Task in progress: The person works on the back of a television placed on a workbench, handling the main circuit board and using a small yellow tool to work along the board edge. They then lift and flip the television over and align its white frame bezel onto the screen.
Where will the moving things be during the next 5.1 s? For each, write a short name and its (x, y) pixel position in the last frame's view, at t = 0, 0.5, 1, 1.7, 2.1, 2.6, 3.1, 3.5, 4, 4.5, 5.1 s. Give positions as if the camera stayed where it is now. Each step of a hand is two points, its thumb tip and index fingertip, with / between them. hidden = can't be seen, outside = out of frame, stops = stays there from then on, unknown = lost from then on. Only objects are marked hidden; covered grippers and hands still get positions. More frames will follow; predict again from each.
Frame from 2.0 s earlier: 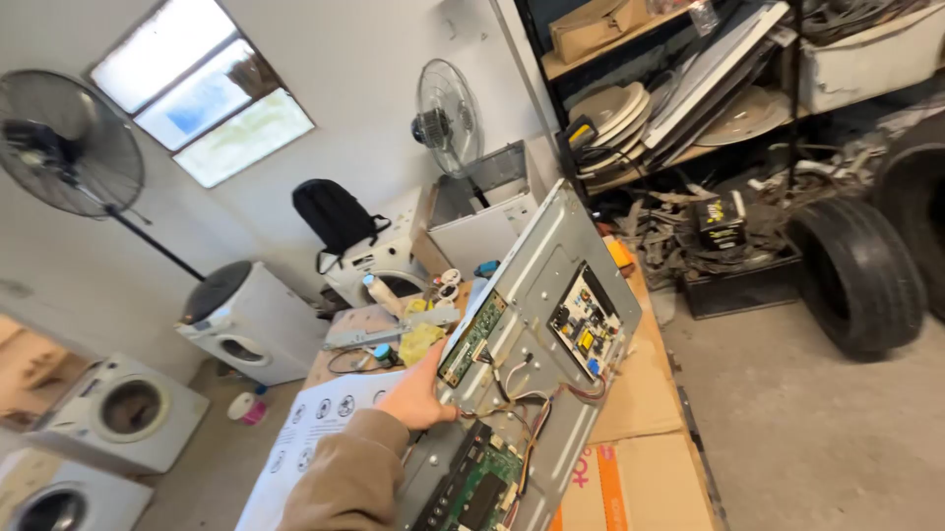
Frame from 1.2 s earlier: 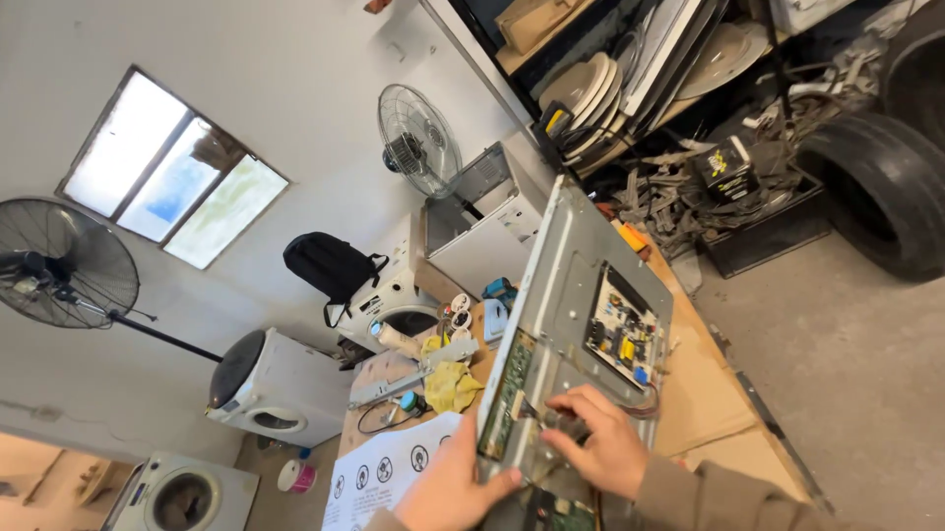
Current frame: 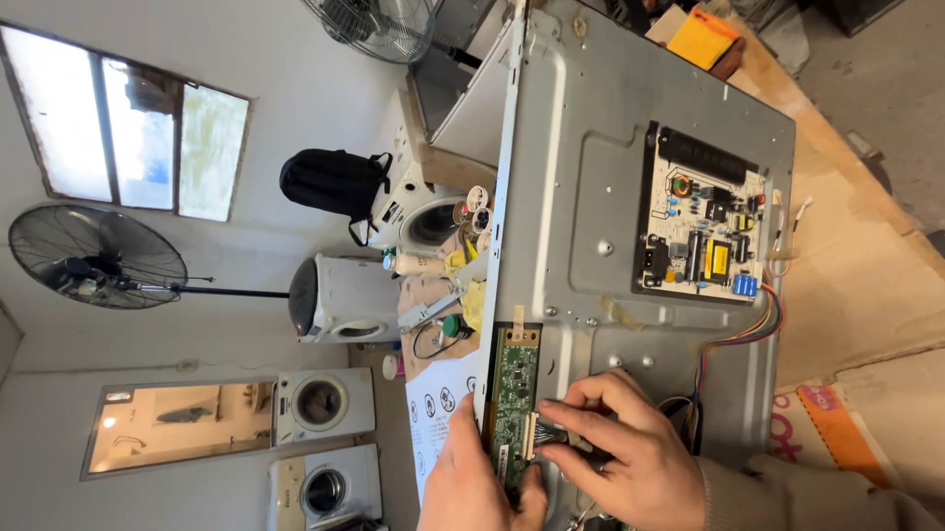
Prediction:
wire cable with white connector: (549, 434) (544, 435) (539, 442) (536, 444) (538, 443) (538, 442) (538, 449) stops
left hand: (524, 474)/(464, 389) (521, 474)/(460, 387) (514, 476)/(462, 392) (520, 473)/(451, 402) (522, 472)/(452, 404) (526, 471)/(455, 395) (524, 477)/(454, 404) (522, 482)/(451, 402) (522, 490)/(448, 408) (522, 494)/(448, 403) (516, 509)/(452, 409)
right hand: (554, 456)/(546, 407) (548, 454)/(541, 408) (545, 459)/(537, 419) (544, 465)/(534, 418) (549, 461)/(539, 417) (551, 455)/(540, 416) (553, 463)/(541, 416) (552, 465)/(545, 419) (554, 471)/(546, 421) (555, 470)/(554, 416) (561, 481)/(564, 423)

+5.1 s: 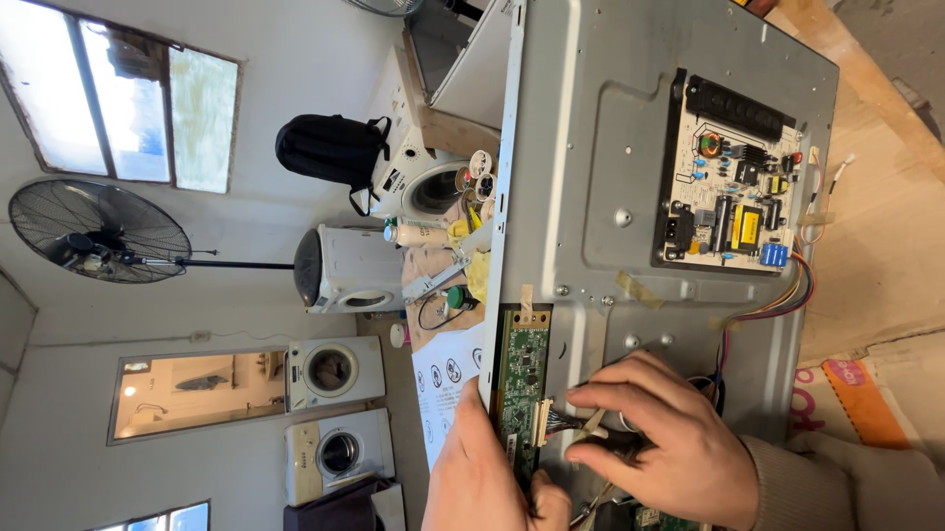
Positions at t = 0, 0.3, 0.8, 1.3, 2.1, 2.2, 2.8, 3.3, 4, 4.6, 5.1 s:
flat-screen television with gray metal back: (644, 307) (644, 308) (646, 307) (644, 309) (639, 308) (640, 308) (638, 308) (647, 309) (646, 310) (633, 315) (625, 312)
wire cable with white connector: (558, 422) (559, 420) (566, 427) (563, 426) (557, 421) (556, 419) (556, 413) (559, 412) (563, 415) (559, 413) (558, 401)
left hand: (528, 478)/(463, 379) (528, 475)/(463, 379) (524, 476)/(464, 379) (525, 480)/(463, 376) (534, 446)/(469, 369) (534, 445)/(470, 366) (521, 466)/(479, 355) (525, 462)/(478, 358) (528, 470)/(489, 357) (521, 476)/(488, 353) (492, 503)/(490, 366)
right hand: (574, 453)/(577, 394) (577, 441)/(574, 401) (585, 444)/(578, 414) (582, 442)/(595, 406) (583, 447)/(590, 410) (585, 446)/(591, 409) (591, 438)/(586, 412) (577, 434)/(577, 399) (579, 431)/(584, 416) (577, 429)/(584, 411) (582, 420)/(589, 408)

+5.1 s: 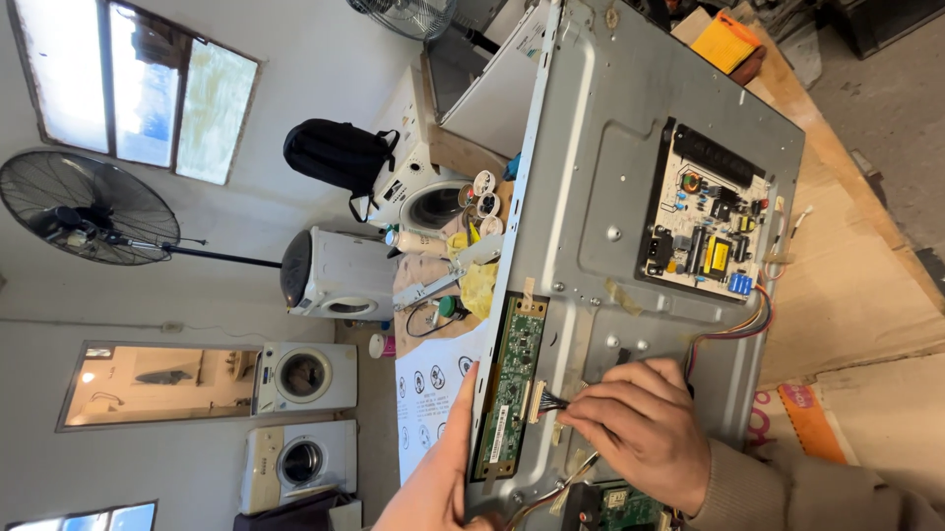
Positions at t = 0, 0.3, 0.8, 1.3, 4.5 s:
flat-screen television with gray metal back: (623, 317) (621, 303) (623, 311) (613, 414) (518, 523)
left hand: (485, 501)/(481, 363) (490, 499)/(479, 358) (484, 495)/(483, 377) (497, 521)/(467, 413) outside
right hand: (569, 421)/(579, 408) (575, 411)/(580, 395) (597, 423)/(586, 400) outside unknown

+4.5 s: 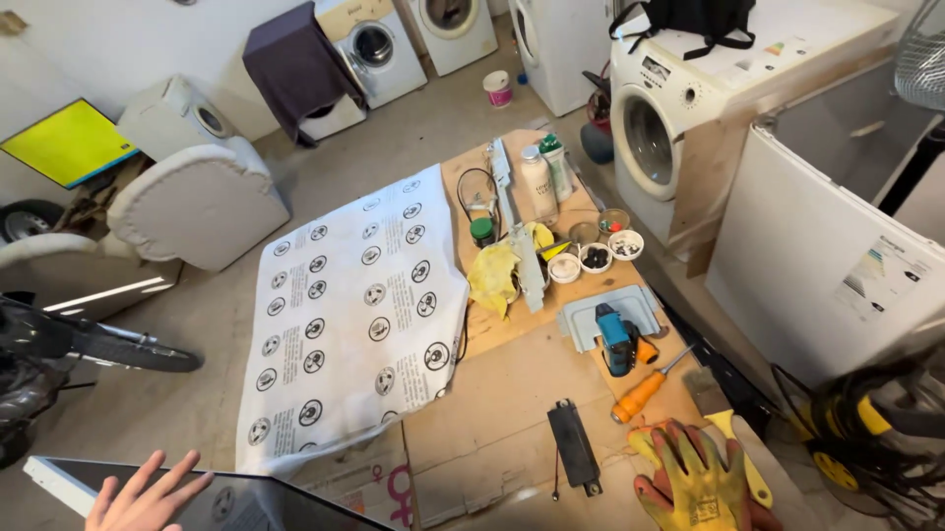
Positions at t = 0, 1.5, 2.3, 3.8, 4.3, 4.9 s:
flat-screen television with gray metal back: (236, 506) (278, 527) (290, 527) outside outside outside
small yellow pry tool: (555, 251) (555, 251) (556, 251) hidden outside outside
left hand: (197, 523)/(203, 466) (217, 485)/(228, 443) (225, 476)/(234, 430) (187, 499)/(227, 458) outside/(185, 493) outside

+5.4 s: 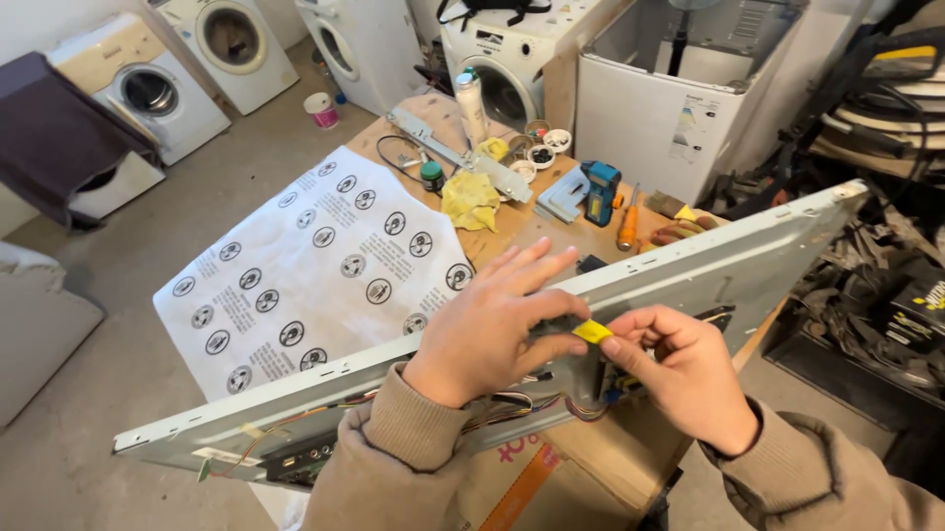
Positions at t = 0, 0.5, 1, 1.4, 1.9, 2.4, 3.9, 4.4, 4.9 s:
flat-screen television with gray metal back: (524, 361) (523, 360) (531, 362) (528, 352) (530, 349) (532, 353) (536, 351) (538, 359) (582, 354)
small yellow pry tool: (594, 333) (592, 371) (588, 343) (566, 339) (554, 332) (552, 336) (569, 333) stops
left hand: (581, 350)/(580, 310) (555, 333)/(559, 328) (551, 318)/(545, 247) (549, 311)/(546, 252) (554, 306)/(547, 251) (555, 303)/(548, 254) (558, 304)/(549, 262) (566, 304)/(549, 270) (568, 302)/(543, 279)
right hand: (609, 349)/(610, 337) (607, 382)/(611, 372) (589, 329)/(593, 330) (572, 325)/(583, 318) (565, 323)/(578, 326) (562, 327)/(575, 329) (578, 318)/(587, 312) (576, 320)/(583, 314) (574, 319)/(570, 312)

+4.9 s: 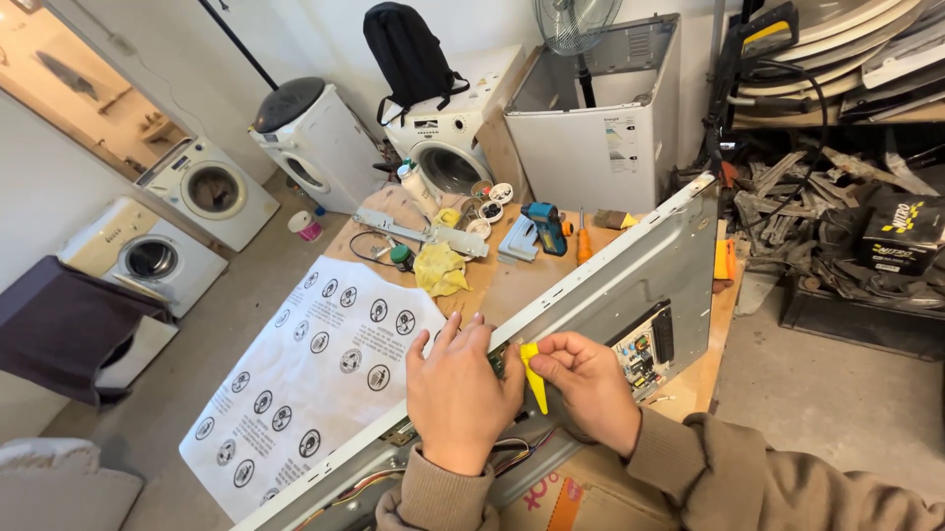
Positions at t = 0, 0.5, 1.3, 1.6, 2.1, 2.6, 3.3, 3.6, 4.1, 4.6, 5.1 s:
small yellow pry tool: (534, 376) (540, 378) (536, 377) (535, 377) (538, 377) (537, 377) (546, 379) (547, 379) (549, 379) (582, 357) (566, 345)
left hand: (512, 348)/(487, 333) (509, 359)/(491, 326) (513, 347)/(487, 334) (514, 348)/(488, 334) (515, 351)/(493, 332) (515, 346)/(490, 336) (518, 355)/(491, 338) (520, 357)/(494, 335) (520, 359)/(495, 334) (512, 376)/(483, 316) (512, 383)/(483, 315)
right hand: (538, 359)/(534, 353) (542, 360)/(540, 356) (538, 357)/(535, 358) (537, 359)/(533, 358) (540, 359)/(537, 358) (539, 355)/(537, 357) (540, 362)/(543, 366) (543, 365)/(545, 367) (544, 367)/(548, 363) (544, 372)/(551, 362) (528, 352)/(532, 354)

